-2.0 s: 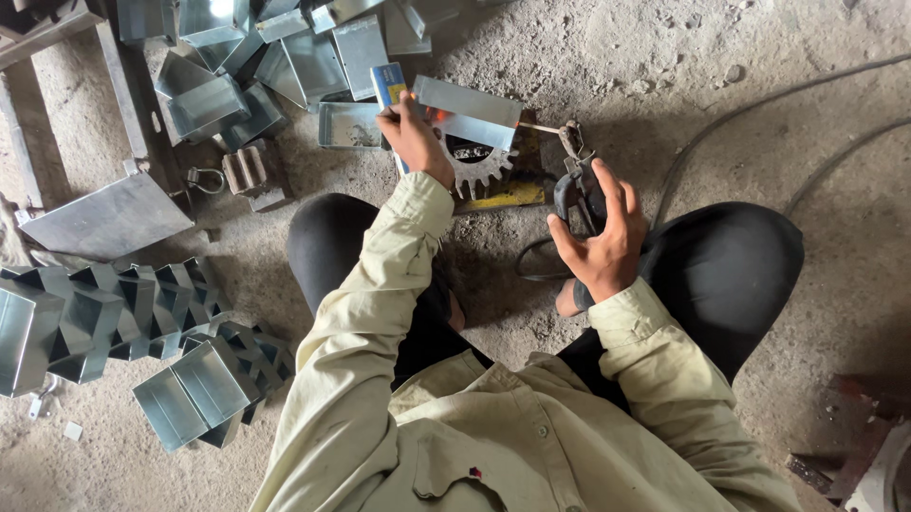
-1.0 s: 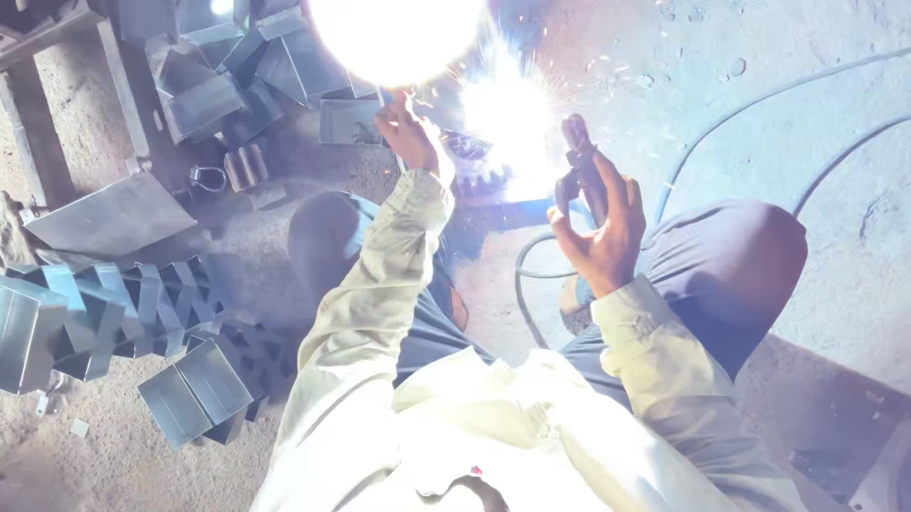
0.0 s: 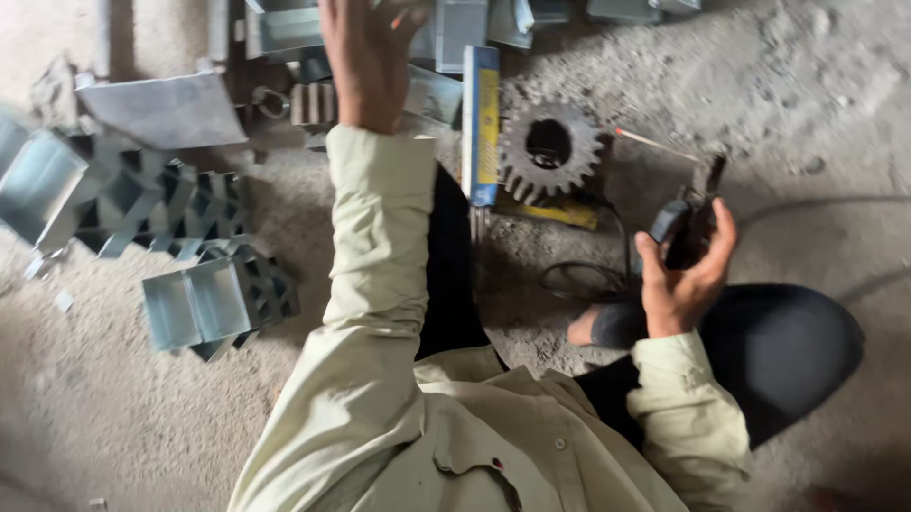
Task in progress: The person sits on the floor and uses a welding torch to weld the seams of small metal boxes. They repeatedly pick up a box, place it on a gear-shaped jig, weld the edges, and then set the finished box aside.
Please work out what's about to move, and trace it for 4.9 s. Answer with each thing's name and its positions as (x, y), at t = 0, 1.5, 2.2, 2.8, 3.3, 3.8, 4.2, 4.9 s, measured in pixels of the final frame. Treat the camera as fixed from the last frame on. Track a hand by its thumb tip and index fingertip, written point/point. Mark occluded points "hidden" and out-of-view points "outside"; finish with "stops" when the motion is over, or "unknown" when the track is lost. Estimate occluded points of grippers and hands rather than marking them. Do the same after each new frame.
black welding electrode holder: (688, 220) (679, 221) (654, 216) (655, 215) (655, 215) (661, 211) (681, 215) (665, 216)
small open sheet-metal box: (219, 297) outside (563, 137) (566, 141) (566, 141) (566, 141) (566, 141) (549, 111)
left hand: (364, 8)/outside (388, 57)/outside (538, 155)/(553, 102) (549, 90)/(539, 60) (499, 48)/(503, 38) (490, 57)/(489, 37) (519, 63)/(512, 28) (547, 105)/(539, 99)
right hand: (641, 237)/(715, 206) (633, 238)/(711, 210) (611, 235)/(686, 202) (612, 234)/(683, 200) (611, 234)/(683, 202) (616, 233)/(687, 201) (628, 230)/(711, 209) (619, 233)/(695, 207)

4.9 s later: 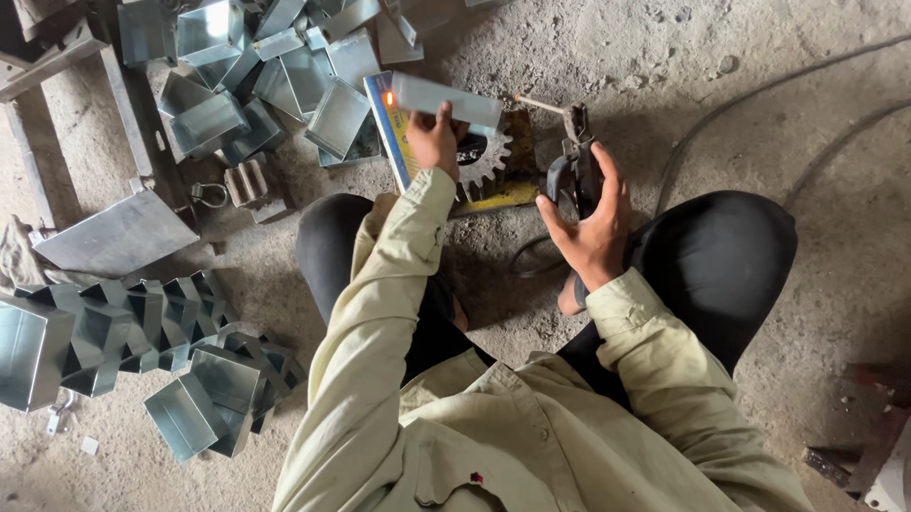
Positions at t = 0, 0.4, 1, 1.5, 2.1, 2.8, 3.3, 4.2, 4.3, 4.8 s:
small open sheet-metal box: (447, 107) (448, 109) (446, 113) (446, 113) (447, 110) (447, 123) (471, 139) (462, 135) (462, 135) (473, 138)
left hand: (446, 101)/(438, 99) (447, 102)/(445, 109) (379, 103)/(382, 111) (383, 104)/(379, 112) (434, 99)/(441, 109) (458, 120)/(463, 111) (468, 106)/(470, 83) (370, 69)/(360, 36) (367, 66)/(352, 35) (487, 155)/(471, 105)
right hand: (543, 198)/(599, 148) (533, 205)/(578, 149) (535, 207)/(577, 149) (536, 207)/(579, 147) (538, 204)/(590, 149) (542, 202)/(597, 149) (544, 203)/(594, 149) (547, 200)/(593, 147) (547, 201)/(592, 148) (554, 198)/(612, 149)

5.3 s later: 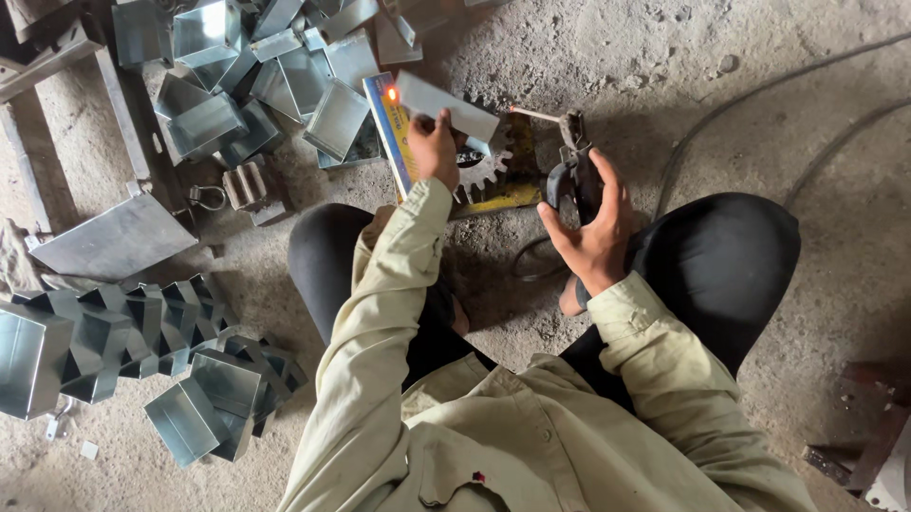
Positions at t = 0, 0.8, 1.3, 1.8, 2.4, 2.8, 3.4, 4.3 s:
black welding electrode holder: (575, 172) (558, 181) (555, 183) (557, 181) (573, 175) (583, 175) (562, 181) (574, 191)
small open sheet-metal box: (228, 393) (228, 393) (228, 393) (228, 393) (228, 393) (228, 393) (197, 401) (175, 396)
left hand: (445, 107)/(440, 108) (445, 113)/(413, 121) (389, 100)/(364, 107) (388, 98)/(371, 108) (384, 62)/(412, 67) (217, 48)/(227, 18) (254, 400)/(240, 403) (230, 389)/(200, 385)
right hand: (543, 206)/(597, 153) (535, 218)/(574, 163) (537, 217)/(572, 163) (538, 217)/(574, 162) (541, 203)/(595, 150) (547, 202)/(599, 146) (543, 210)/(577, 161) (550, 209)/(597, 159)

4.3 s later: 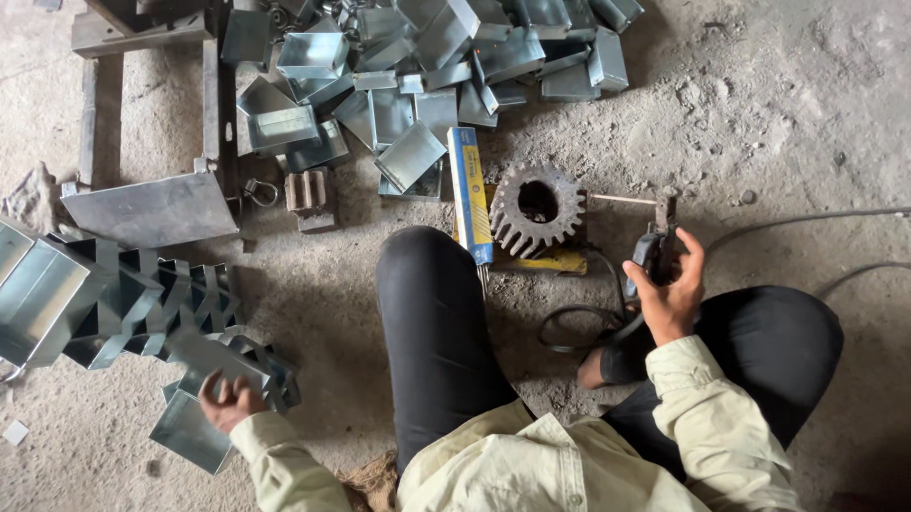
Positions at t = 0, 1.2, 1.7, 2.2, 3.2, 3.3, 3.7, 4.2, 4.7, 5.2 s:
black welding electrode holder: (653, 253) (643, 228) (641, 226) (642, 227) (649, 229) (642, 229) (636, 232) (635, 231) (636, 231) (643, 229)
small open sheet-metal box: (216, 363) (565, 180) (562, 182) (562, 182) (533, 157) (534, 164) stops
left hand: (247, 380)/(219, 367) (543, 204)/(544, 159) (473, 106)/(464, 98) (467, 115)/(460, 99) (530, 156)/(517, 155) (526, 160)/(517, 155) (529, 173)/(516, 182) (481, 138)/(480, 151) (468, 137)/(465, 150) (485, 154)/(479, 167)
right hand: (627, 265)/(680, 230) (610, 246)/(665, 212) (607, 246)/(662, 211) (609, 248)/(663, 213) (613, 248)/(672, 218) (609, 249)/(665, 218) (605, 252)/(654, 217) (606, 255)/(652, 218) (605, 255)/(656, 218) (608, 251)/(663, 219)

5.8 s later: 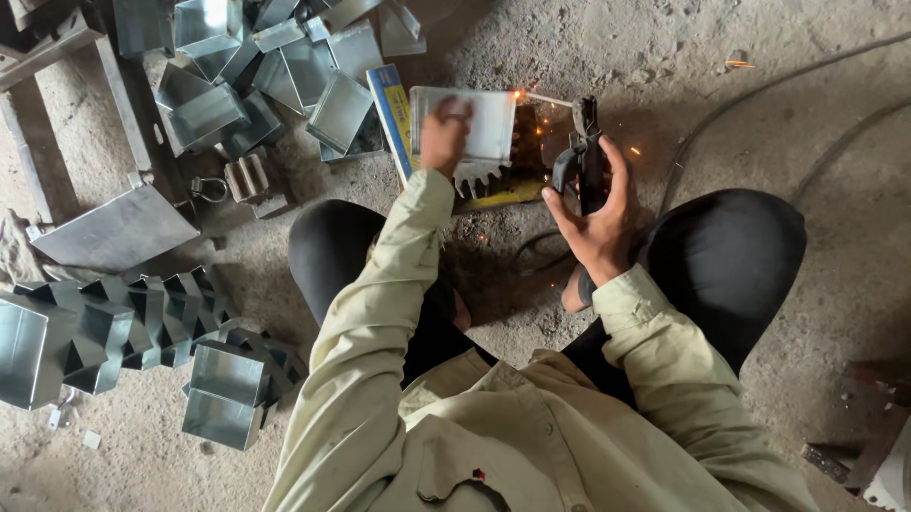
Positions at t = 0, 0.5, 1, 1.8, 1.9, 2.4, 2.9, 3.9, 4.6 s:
small open sheet-metal box: (463, 125) (466, 130) (469, 135) (470, 137) (470, 137) (483, 132) (459, 108) stops
left hand: (466, 102)/(470, 104) (478, 113)/(479, 114) (485, 105)/(479, 93) (431, 66)/(427, 55) (427, 72)/(426, 51) (494, 155)/(474, 127) (456, 106)/(447, 106) (453, 99)/(453, 109) (438, 107)/(451, 113)
right hand: (550, 191)/(605, 140) (545, 194)/(603, 144) (542, 200)/(590, 149) (546, 197)/(594, 146) (544, 199)/(593, 145) (551, 193)/(605, 145) (545, 197)/(595, 145) (542, 188)/(588, 133) (547, 181)/(601, 130)

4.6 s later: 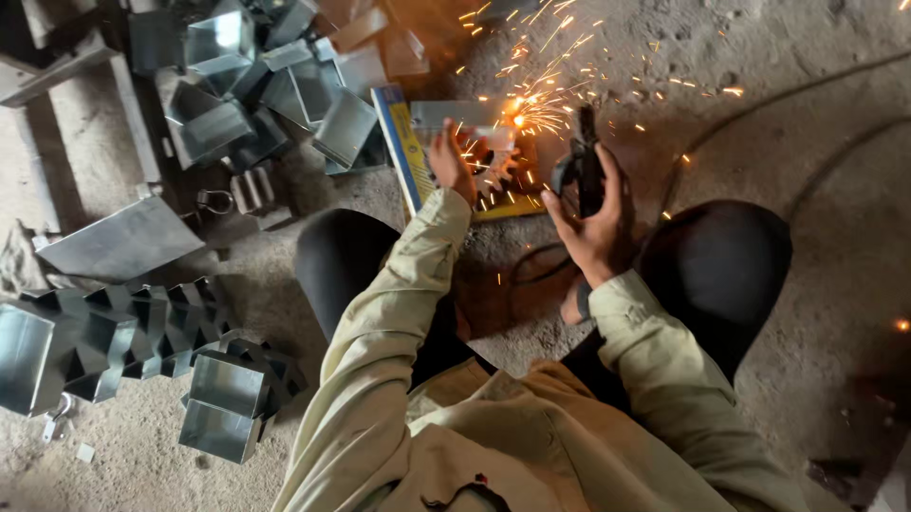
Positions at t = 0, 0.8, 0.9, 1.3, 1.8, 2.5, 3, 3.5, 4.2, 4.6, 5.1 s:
black welding electrode holder: (582, 165) (600, 185) (600, 186) (584, 159) (562, 196) (586, 161) (585, 177) (629, 190) (594, 160) (577, 172) (581, 170)
small open sheet-metal box: (461, 121) outside outside outside hidden hidden hidden hidden hidden hidden hidden
small open sheet-metal box: (226, 385) (226, 385) (226, 385) (226, 385) (194, 422) (236, 384) (233, 330) (300, 94) (482, 127) (478, 140) (478, 140)
left hand: (444, 120)/(456, 126) outside unknown
right hand: (550, 194)/(603, 147) (563, 207)/(615, 158) (567, 212)/(615, 163) (561, 183)/(606, 129) (538, 209)/(572, 163) (563, 178)/(608, 117) (560, 195)/(610, 139) (626, 180)/(662, 149) (566, 189)/(627, 134) (549, 195)/(601, 143) (553, 196)/(601, 144)

